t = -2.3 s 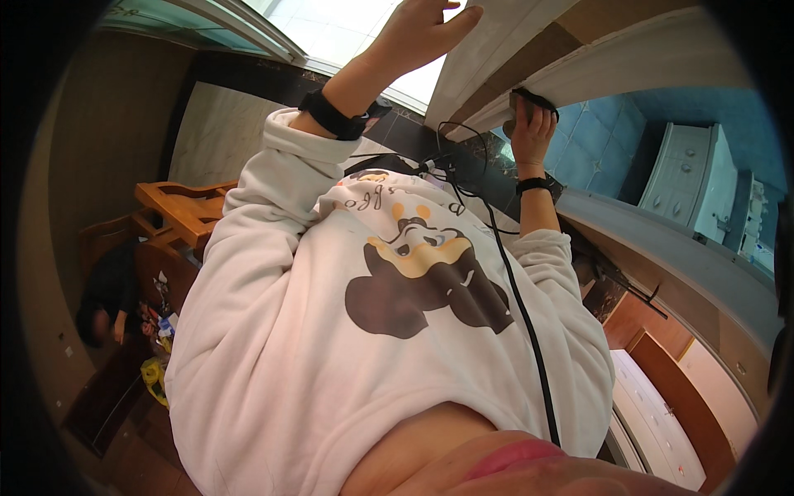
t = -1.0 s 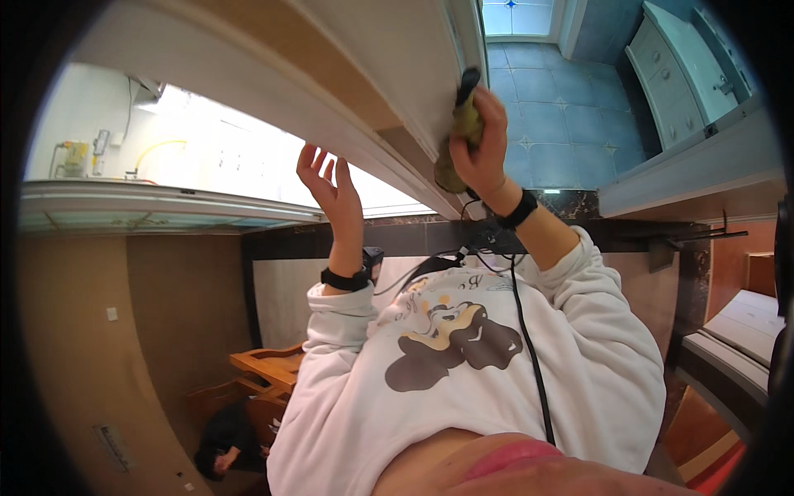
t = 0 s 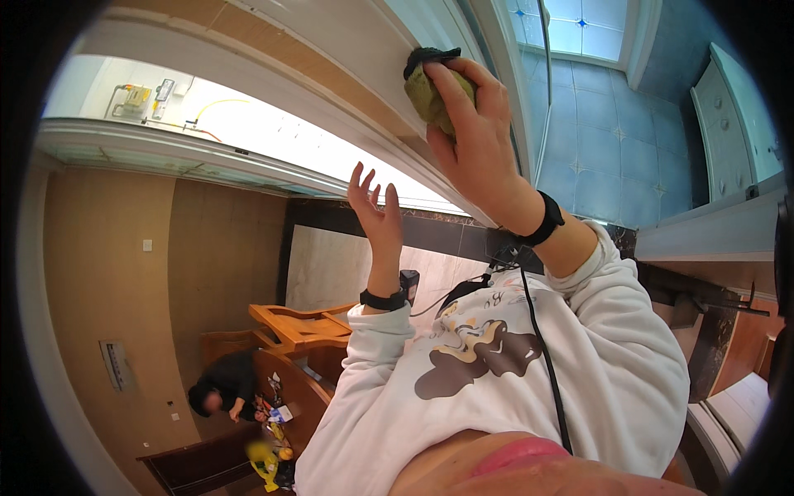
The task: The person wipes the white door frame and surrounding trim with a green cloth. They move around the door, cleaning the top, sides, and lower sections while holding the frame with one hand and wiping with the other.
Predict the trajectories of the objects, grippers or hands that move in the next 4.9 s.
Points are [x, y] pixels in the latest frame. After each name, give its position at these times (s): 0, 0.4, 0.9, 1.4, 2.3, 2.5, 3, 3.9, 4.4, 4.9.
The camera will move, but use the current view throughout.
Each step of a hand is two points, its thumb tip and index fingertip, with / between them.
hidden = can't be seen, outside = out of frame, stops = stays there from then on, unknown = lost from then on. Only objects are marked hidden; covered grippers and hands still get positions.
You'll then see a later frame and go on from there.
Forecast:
green cloth with black trim: [434, 89] [437, 103] [441, 113] [396, 71] hidden outside hidden hidden hidden hidden
left hand: [389, 184]/[358, 164] [430, 240]/[416, 219] [472, 174]/[453, 151] [466, 159]/[440, 146] [466, 136]/[453, 135] [471, 134]/[459, 133] [472, 133]/[461, 132] [477, 138]/[470, 134] [471, 141]/[461, 135] [477, 134]/[466, 134]
right hand: [442, 132]/[432, 82] [443, 129]/[433, 74] [456, 135]/[427, 82] [412, 88]/[365, 30] unknown

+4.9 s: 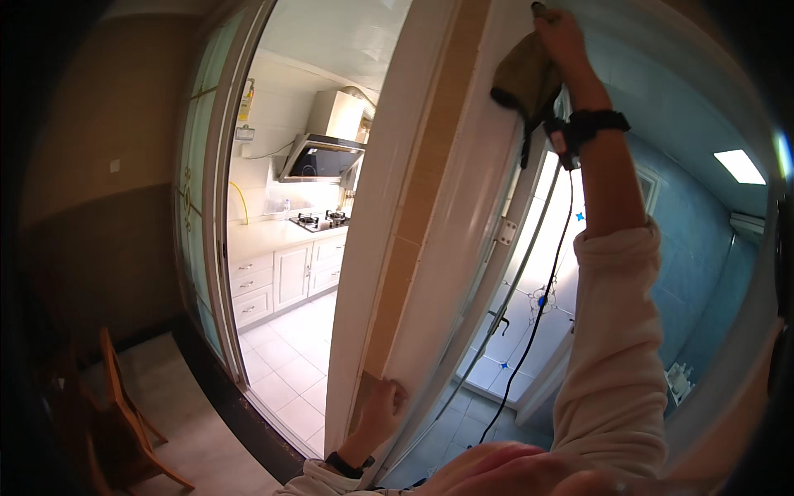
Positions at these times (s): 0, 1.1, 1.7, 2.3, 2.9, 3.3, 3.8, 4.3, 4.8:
green cloth with black trim: [526, 77] [478, 224] [414, 396] [414, 448] [391, 460] [380, 468] [376, 467] [383, 456] [383, 453]
left hand: [405, 401]/[400, 397] [400, 408]/[396, 398] [381, 422]/[380, 410] [356, 446]/[355, 438] [333, 463]/[333, 454] [322, 473]/[322, 466] [326, 488]/[328, 480] [339, 491]/[342, 484] [344, 487]/[347, 479]
right hand: [539, 20]/[549, 12] [513, 137]/[519, 111] [412, 389]/[410, 376] [417, 410]/[425, 402] [409, 427]/[414, 424] [396, 445]/[399, 443] [391, 447]/[395, 444] [391, 434]/[399, 431] [383, 432]/[397, 430]

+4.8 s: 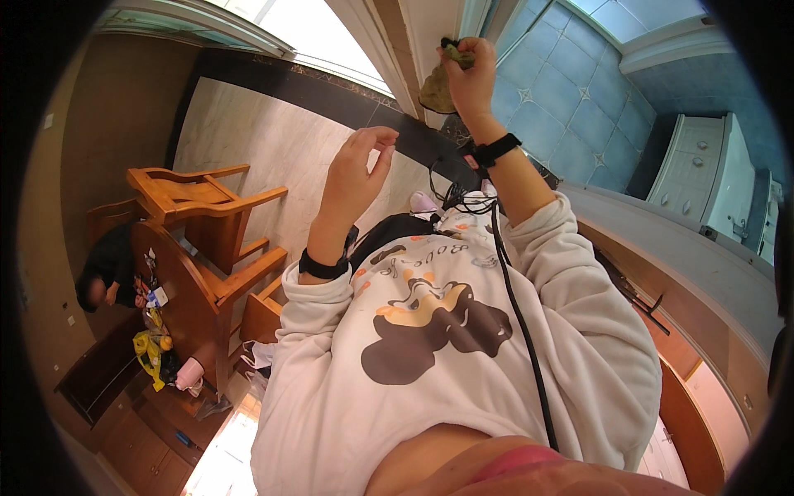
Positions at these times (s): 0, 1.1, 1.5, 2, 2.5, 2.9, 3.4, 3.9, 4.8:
green cloth with black trim: [442, 82] [451, 143] [444, 87] [431, 101] [529, 81] [655, 271] [755, 340] hidden hidden
left hand: [387, 151]/[390, 137] [454, 141]/[440, 127] [432, 89]/[431, 87] [422, 97]/[425, 103] [525, 81]/[523, 81] [641, 261]/[648, 259] [709, 289]/[736, 282] [711, 287]/[735, 275] [719, 291]/[741, 271]
right hand: [437, 47]/[460, 43] [523, 129]/[535, 116] [588, 149]/[596, 141] [614, 193]/[617, 191] [597, 229]/[604, 223] [646, 275]/[669, 266] [746, 302]/[763, 323] unknown

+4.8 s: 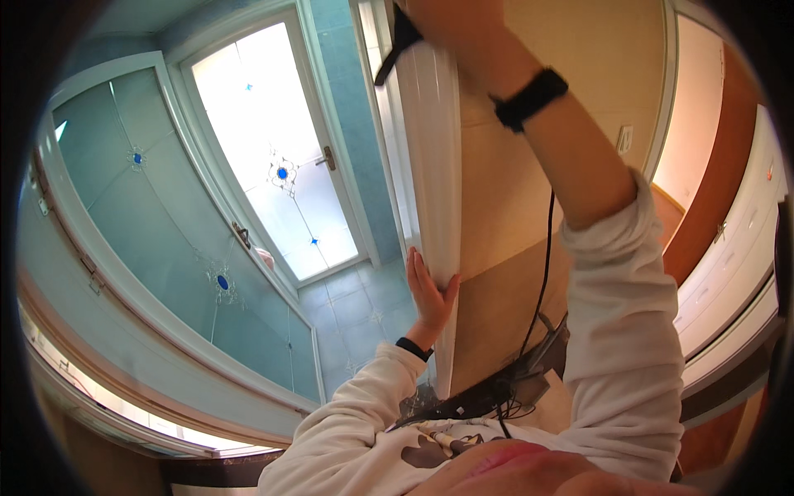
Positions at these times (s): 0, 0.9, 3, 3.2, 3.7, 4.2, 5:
green cloth with black trim: [402, 35] hidden hidden [469, 235] [465, 232] [461, 216] [468, 278]
left hand: [457, 275]/[416, 252] [463, 281]/[435, 257] [428, 282]/[416, 252] [404, 284]/[395, 257] [402, 287]/[395, 260] [389, 255]/[391, 234] [399, 255]/[411, 213]

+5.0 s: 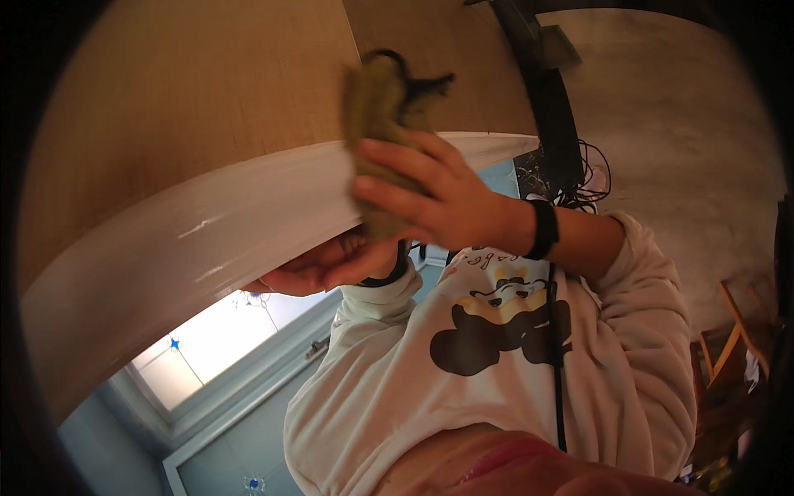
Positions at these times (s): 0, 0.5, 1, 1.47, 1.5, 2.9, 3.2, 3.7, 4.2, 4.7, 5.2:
green cloth with black trim: [382, 124] [400, 128] [429, 143] [440, 148] [426, 146] [494, 150] [448, 146] [499, 142] [517, 143] [533, 139] [530, 136]
left hand: [313, 289]/[234, 262] [305, 220]/[227, 240] [340, 207]/[238, 217] [331, 223]/[254, 217] [331, 221]/[253, 216] [377, 197]/[253, 202] [365, 178]/[242, 232] [374, 184]/[286, 188] [355, 203]/[266, 258] [368, 199]/[286, 246] [378, 180]/[305, 201]
right hand: [388, 234]/[355, 185] [424, 191]/[396, 158] [425, 186]/[424, 151] [428, 187]/[424, 167] [423, 189]/[416, 169] [481, 170]/[486, 150] [443, 186]/[441, 166] [490, 132]/[499, 121] [514, 134]/[518, 129] [531, 138]/[536, 126] [525, 144]/[529, 130]

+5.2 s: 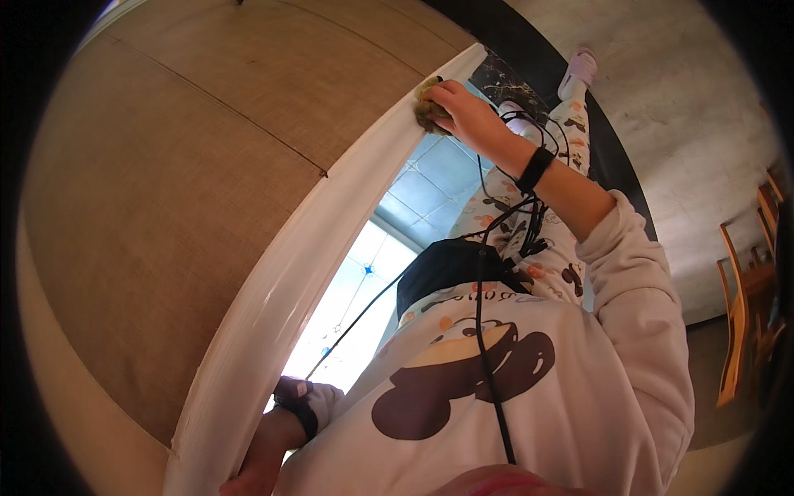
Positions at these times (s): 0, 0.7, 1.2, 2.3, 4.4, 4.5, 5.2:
green cloth with black trim: [429, 107] [344, 194] [307, 211] [266, 366] [417, 448] [407, 450] [202, 444]
left hand: [220, 485]/outside [227, 491]/outside [209, 488]/outside [293, 481]/outside [452, 414]/[387, 457] [457, 412]/[366, 447] [328, 473]/[309, 491]
right hand: [430, 122]/[421, 100] [375, 228]/[349, 205] [348, 249]/[305, 244] [286, 364]/[243, 386] outside/[418, 478] outside [275, 407]/[211, 482]

